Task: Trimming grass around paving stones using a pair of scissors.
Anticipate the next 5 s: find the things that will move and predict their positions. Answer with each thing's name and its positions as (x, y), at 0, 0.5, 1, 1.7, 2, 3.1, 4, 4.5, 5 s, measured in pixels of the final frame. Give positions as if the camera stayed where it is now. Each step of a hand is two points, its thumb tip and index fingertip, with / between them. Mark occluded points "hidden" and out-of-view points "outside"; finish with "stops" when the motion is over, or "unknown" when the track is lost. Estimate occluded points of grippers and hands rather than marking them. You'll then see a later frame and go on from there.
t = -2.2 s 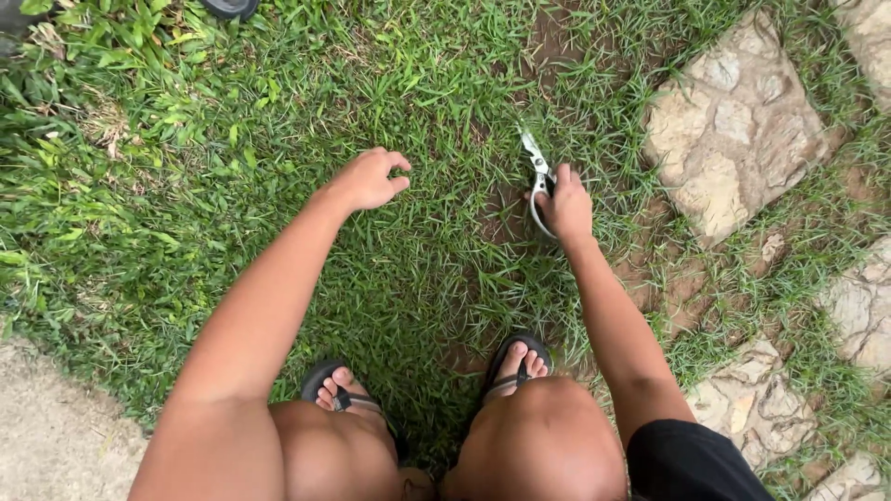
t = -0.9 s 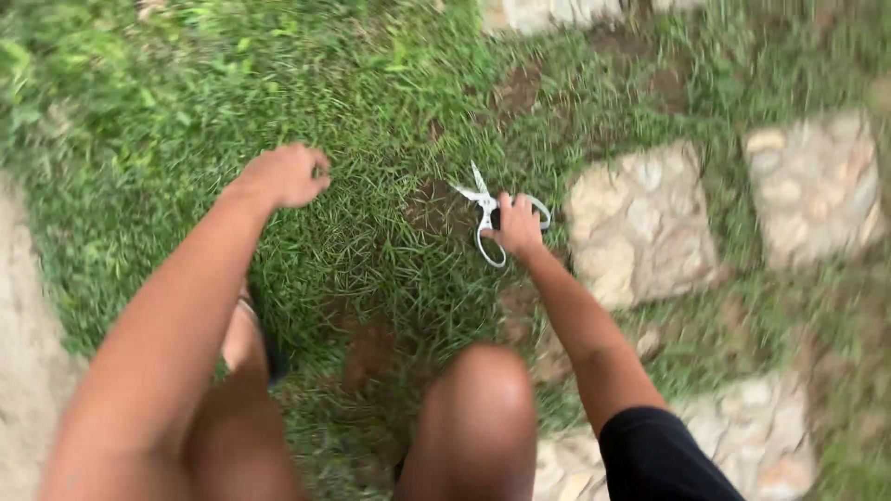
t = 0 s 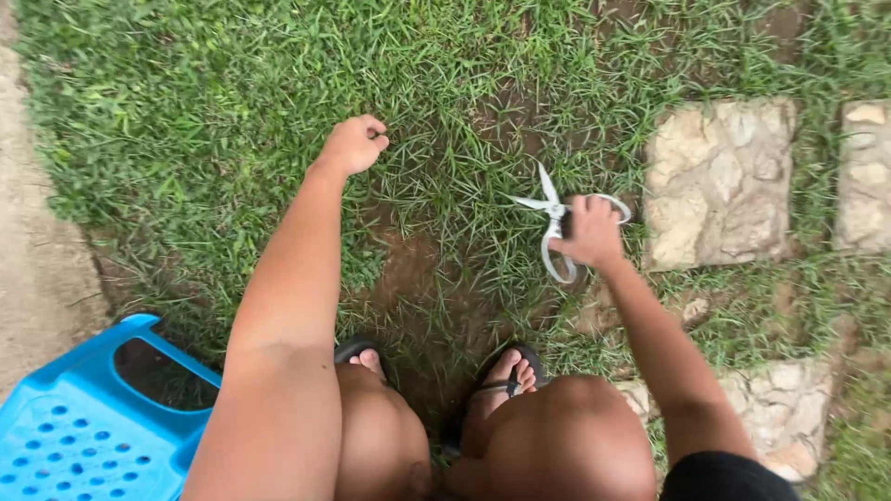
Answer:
silver scissors: (562, 218) (538, 192) (481, 155) (432, 144) (435, 149) (386, 131) (467, 180) (489, 200) (507, 163)
left hand: (390, 140)/(386, 126) (389, 139)/(384, 126) (356, 151)/(350, 137) (316, 153)/(308, 140) (309, 152)/(302, 141) (290, 158)/(284, 150) (340, 140)/(333, 127) (334, 132)/(330, 120) (336, 129)/(330, 118)
right hand: (546, 244)/(574, 202) (527, 215)/(550, 189) (485, 179)/(494, 148) (427, 165)/(442, 138) (444, 174)/(440, 134) (385, 163)/(390, 122) (468, 210)/(471, 165) (496, 224)/(492, 181) (499, 196)/(511, 157)

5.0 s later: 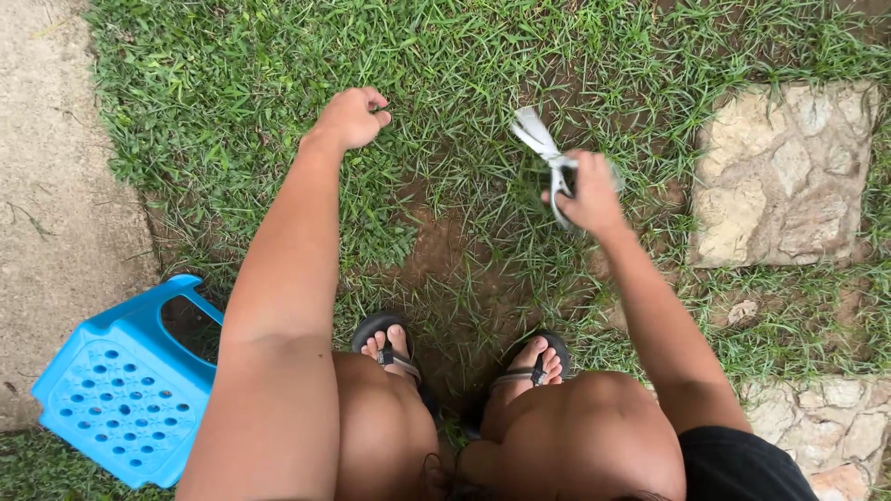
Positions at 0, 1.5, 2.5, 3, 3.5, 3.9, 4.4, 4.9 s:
silver scissors: (561, 167) (617, 220) (613, 203) (689, 238) (707, 216) (707, 166) (711, 169) (660, 193)
left hand: (389, 118)/(383, 105) (392, 116)/(386, 102) (507, 196)/(508, 185) (516, 218)/(520, 204) (520, 209)/(523, 196) (519, 206)/(519, 194) (518, 205)/(520, 193) (506, 208)/(507, 198)
right hand: (549, 201)/(566, 161) (586, 240)/(635, 210) (610, 222)/(628, 198) (658, 252)/(709, 235) (671, 227)/(725, 213) (675, 177)/(724, 171) (682, 184)/(743, 161) (632, 201)/(676, 194)

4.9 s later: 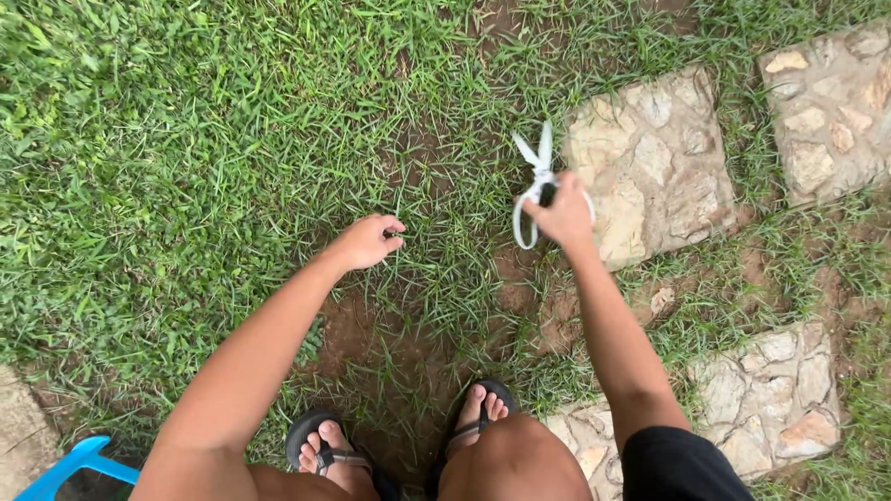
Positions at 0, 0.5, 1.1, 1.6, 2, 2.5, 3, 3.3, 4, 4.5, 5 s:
silver scissors: (546, 182) (513, 232) (480, 252) (472, 256) (455, 269) (421, 260) (397, 233) (381, 211) (353, 218) (320, 234) (362, 200)
left hand: (401, 241)/(403, 228) (369, 224)/(372, 209) (370, 202)/(371, 185) (352, 197)/(353, 181) (323, 189)/(321, 173) (300, 194)/(301, 176) (270, 194)/(273, 176) (249, 200)/(267, 181) (195, 212)/(208, 195) (176, 217)/(191, 197) (178, 220)/(192, 197)
right hand: (523, 197)/(561, 179) (501, 259)/(526, 215) (483, 270)/(491, 245) (479, 289)/(482, 243) (464, 290)/(457, 249) (424, 284)/(427, 244) (398, 259)/(402, 216) (379, 236)/(391, 217) (364, 235)/(355, 205) (332, 264)/(323, 219) (371, 233)/(367, 191)

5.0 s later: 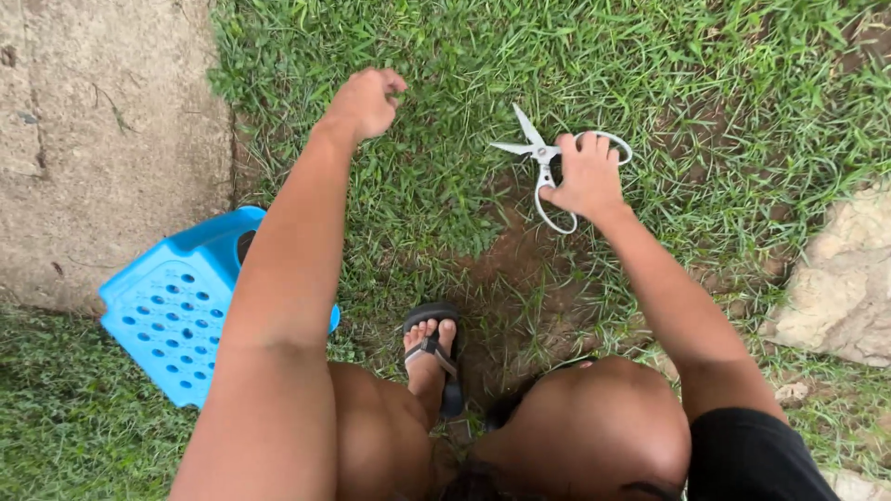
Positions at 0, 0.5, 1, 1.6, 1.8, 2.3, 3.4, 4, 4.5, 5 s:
silver scissors: (551, 157) (538, 150) (483, 166) (436, 167) (432, 171) (558, 171) (457, 235) (503, 232) (488, 240) (612, 222)
left hand: (385, 104)/(403, 88) (387, 104)/(398, 89) (380, 107)/(392, 92) (352, 120)/(363, 104) (346, 120)/(354, 104) (360, 112)/(369, 97) (395, 121)/(403, 107) (398, 115)/(407, 100) (402, 112)/(409, 98) (426, 107)/(432, 92)
right hand: (543, 194)/(561, 150) (536, 173)/(550, 141) (494, 184)/(491, 151) (439, 198)/(435, 149) (448, 180)/(438, 159) (561, 207)/(552, 152) (464, 264)/(461, 221) (513, 263)/(504, 215) (501, 253)/(499, 231) (600, 248)/(624, 211)

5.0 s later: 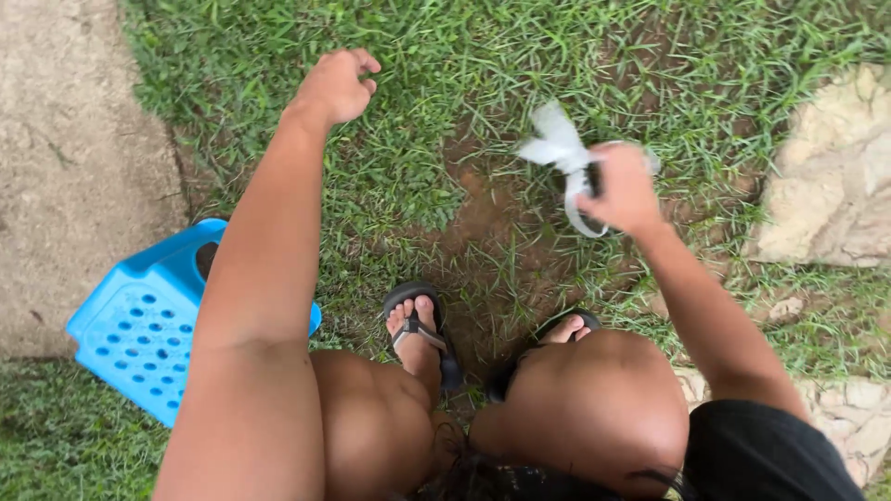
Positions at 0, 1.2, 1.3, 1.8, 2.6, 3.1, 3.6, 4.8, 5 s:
silver scissors: (581, 166) (549, 139) (601, 147) (625, 186) (645, 107) (626, 64) (651, 38) outside outside
left hand: (370, 83)/(374, 66) (417, 94)/(422, 79) (413, 92)/(420, 77) (455, 86)/(463, 69) (494, 113)/(499, 99) (473, 112)/(476, 96) (481, 107)/(484, 90) (469, 96)/(473, 82) (475, 93)/(479, 79)
right hand: (574, 195)/(590, 152) (554, 168)/(568, 134) (583, 175)/(615, 131) (607, 213)/(639, 170) (627, 137)/(664, 97) (620, 96)/(639, 64) (622, 74)/(666, 32) outside outside

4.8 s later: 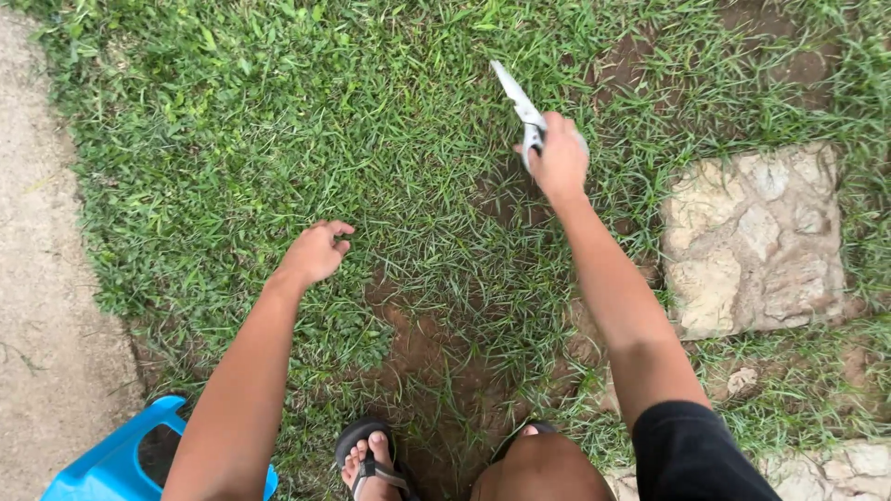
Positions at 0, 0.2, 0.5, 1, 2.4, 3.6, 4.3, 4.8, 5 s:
silver scissors: (535, 124) (561, 125) (548, 108) (547, 127) (470, 333) (345, 369) (277, 400) (372, 414) (374, 408)
left hand: (344, 244)/(351, 232) (349, 242)/(356, 229) (354, 237)/(362, 223) (355, 217)/(363, 201) (330, 268)/(348, 262) (277, 290)/(297, 281) (292, 295)/(306, 288) (293, 312)/(308, 303) (288, 315)/(303, 303)
right hand: (519, 153)/(545, 127) (537, 146)/(578, 121) (544, 136)/(565, 118) (534, 150)/(564, 130) (449, 355)/(491, 334) (320, 380)/(368, 368) (273, 418)/(307, 396) (343, 417)/(387, 422) (355, 417)/(386, 415)

